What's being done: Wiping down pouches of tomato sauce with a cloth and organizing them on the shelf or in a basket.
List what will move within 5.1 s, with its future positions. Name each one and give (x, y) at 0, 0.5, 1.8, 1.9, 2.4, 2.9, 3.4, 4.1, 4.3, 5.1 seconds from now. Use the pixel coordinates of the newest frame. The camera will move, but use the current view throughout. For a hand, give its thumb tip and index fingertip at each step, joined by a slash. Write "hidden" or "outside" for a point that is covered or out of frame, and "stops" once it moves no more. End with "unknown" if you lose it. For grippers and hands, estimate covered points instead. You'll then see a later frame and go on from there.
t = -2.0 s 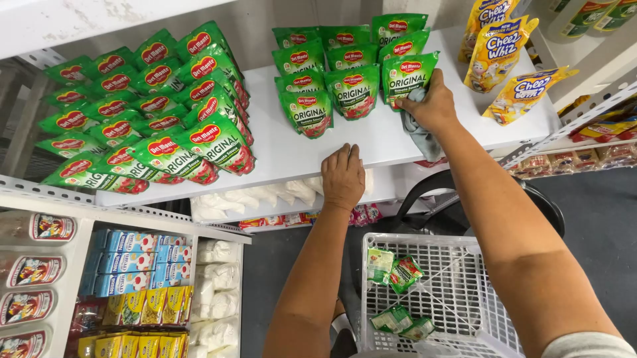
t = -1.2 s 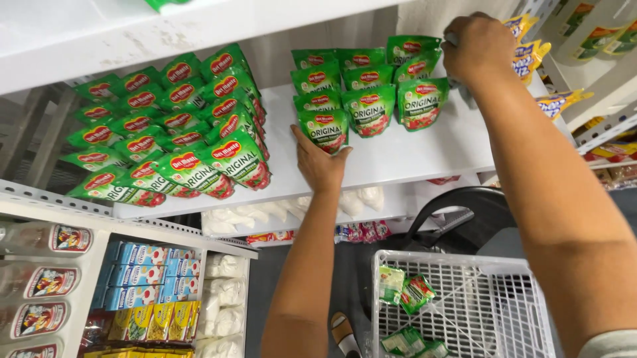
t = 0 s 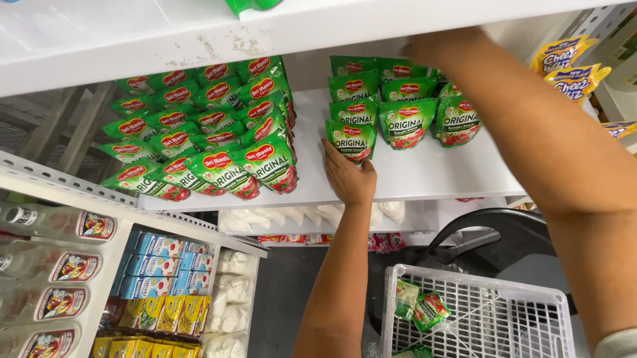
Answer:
light blue-grey cloth: hidden hidden (485, 251) (489, 311) outside outside outside outside (451, 319) (425, 334)
green tomato sauce pouch: (351, 140) (354, 138) (347, 148) (355, 156) (344, 139) stops
left hand: (366, 162)/(323, 139) (364, 160)/(326, 140) (363, 167)/(329, 151) (371, 183)/(342, 167) (381, 283)/(387, 269) (335, 60)/(343, 44) (325, 63)/(328, 61) (373, 141)/(389, 118) (429, 304)/(439, 293) outside/(433, 351)
right hand: (423, 64)/(416, 53) (356, 87)/(358, 72) (459, 254)/(447, 240) (465, 289)/(464, 287) (449, 354)/(453, 349) outside outside (456, 353)/(461, 348) (443, 322)/(454, 309) (427, 321)/(430, 319)

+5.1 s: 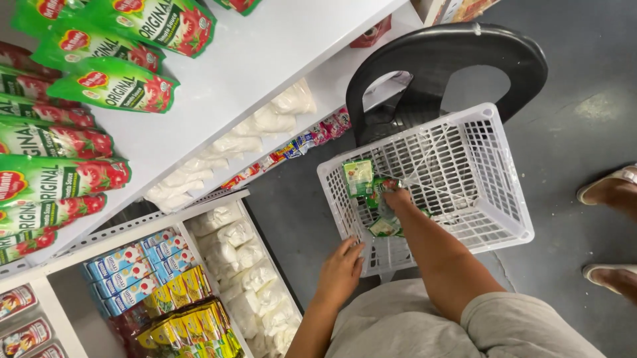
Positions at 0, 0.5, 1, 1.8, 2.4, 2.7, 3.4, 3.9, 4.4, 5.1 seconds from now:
light blue-grey cloth: (387, 207) (425, 222) (404, 232) (337, 280) (368, 281) (357, 259) (259, 122) (242, 100) (408, 215) (420, 212)
green tomato sauce pouch: (382, 190) (385, 206) (369, 230) (325, 281) (324, 295) (302, 270) (195, 82) (178, 62) hidden hidden
left hand: (360, 260)/(363, 244) (361, 223)/(347, 212) (369, 235)/(380, 217) (341, 271)/(354, 262) (331, 312)/(325, 288) (300, 281)/(307, 272) (180, 85)/(172, 73) (220, 113)/(182, 91) (335, 248)/(335, 224) (339, 252)/(336, 228)
right hand: (384, 195)/(389, 191) (410, 217)/(411, 207) (408, 233)/(399, 202) (343, 287)/(331, 266) (344, 267)/(348, 265) (339, 247)/(344, 241) (225, 102)/(237, 65) (210, 74)/(229, 52) (395, 205)/(393, 194) (406, 225)/(399, 225)

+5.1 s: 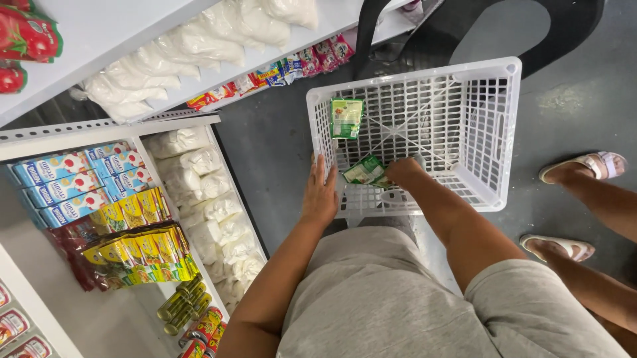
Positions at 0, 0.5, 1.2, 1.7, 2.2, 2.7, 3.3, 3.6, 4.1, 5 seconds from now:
light blue-grey cloth: (416, 162) (414, 189) (363, 112) (388, 173) (385, 212) (417, 220) (386, 199) (379, 44) outside hidden
green tomato sauce pouch: (383, 180) (375, 172) (362, 127) (343, 135) (362, 133) (346, 154) (365, 142) outside outside hidden
left hand: (333, 191)/(334, 166) (359, 174)/(344, 152) (342, 158)/(357, 139) (319, 192)/(324, 161) (334, 195)/(356, 172) (305, 209)/(320, 180) (331, 189)/(344, 175) (255, 73)/(230, 34) (275, 7)/outside (342, 201)/(341, 174)
right hand: (400, 174)/(392, 173) (401, 180)/(392, 173) (373, 124)/(365, 107) (414, 139)/(391, 145) (381, 190)/(381, 179) (429, 198)/(405, 185) (360, 186)/(358, 169) (353, 9)/outside outside (377, 179)/(376, 168)

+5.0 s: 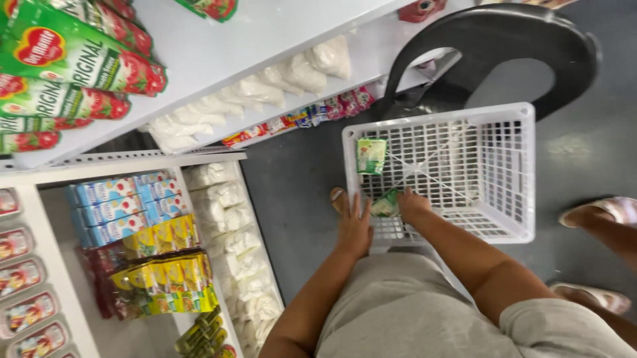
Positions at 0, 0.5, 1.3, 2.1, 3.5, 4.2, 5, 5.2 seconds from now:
light blue-grey cloth: hidden hidden hidden (402, 200) (342, 298) (420, 262) (257, 97) (263, 103)
green tomato sauce pouch: (386, 204) (387, 205) (402, 181) (415, 224) (306, 240) (337, 240) (202, 45) (211, 55)
left hand: (370, 225)/(371, 199) (349, 218)/(349, 195) (402, 185)/(399, 177) (409, 272)/(403, 218) (304, 300)/(306, 275) (338, 283)/(339, 263) (181, 75)/(173, 67) (201, 88)/(172, 72)
right hand: (403, 210)/(402, 199) (401, 193)/(408, 188) (411, 230)/(407, 234) (404, 211)/(402, 194) (347, 282)/(329, 253) (388, 259)/(373, 201) (220, 74)/(236, 47) (235, 82)/(253, 56)

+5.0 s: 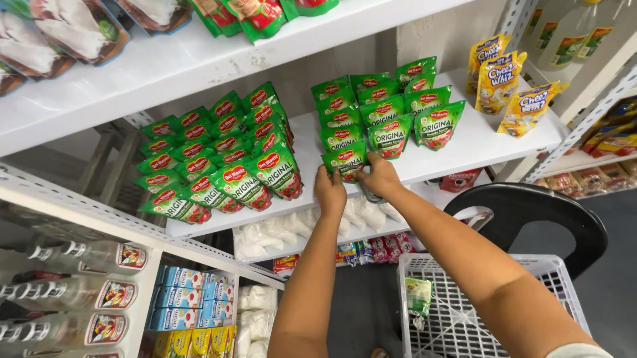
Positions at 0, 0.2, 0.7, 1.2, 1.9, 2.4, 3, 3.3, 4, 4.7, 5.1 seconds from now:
light blue-grey cloth: (371, 191) (377, 193) (468, 293) (441, 287) (482, 315) (490, 254) (492, 265) (461, 307) (460, 318) (473, 330) (455, 247)
green tomato sauce pouch: (418, 296) (418, 296) (418, 296) (413, 271) (454, 270) (467, 276) (453, 286) (449, 278) (434, 280) (433, 308) (427, 226)
left hand: (337, 171)/(334, 166) (347, 178)/(336, 168) (421, 314)/(413, 287) (410, 303)/(397, 281) (437, 262)/(444, 258) (478, 287)/(494, 287) (433, 281)/(442, 269) (448, 291)/(453, 268) (432, 290)/(437, 273) (420, 295)/(426, 297) (381, 228)/(373, 215)
right hand: (355, 175)/(365, 163) (365, 178)/(376, 168) (456, 273)/(459, 272) (412, 285)/(412, 267) (478, 294)/(477, 285) (483, 282)/(480, 256) (484, 246)/(483, 253) (460, 278)/(455, 287) (448, 293)/(449, 290) (450, 313)/(440, 307) (438, 226)/(437, 224)

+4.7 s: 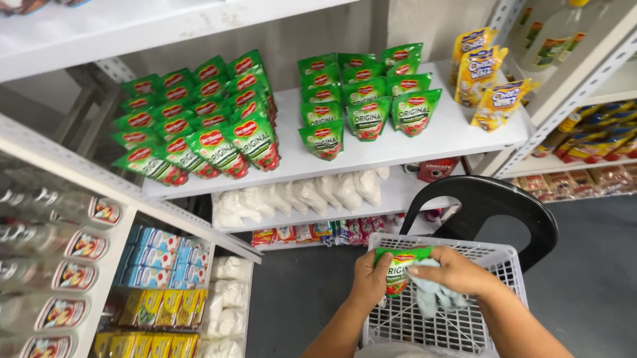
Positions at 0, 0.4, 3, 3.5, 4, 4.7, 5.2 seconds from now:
light blue-grey cloth: (434, 290) (427, 216) hidden hidden (417, 275) (410, 292) hidden
green tomato sauce pouch: (400, 268) (403, 194) (386, 143) stops
left hand: (389, 256)/(395, 260) (359, 192)/(353, 181) unknown
right hand: (415, 274)/(407, 269) (413, 195)/(413, 196) unknown

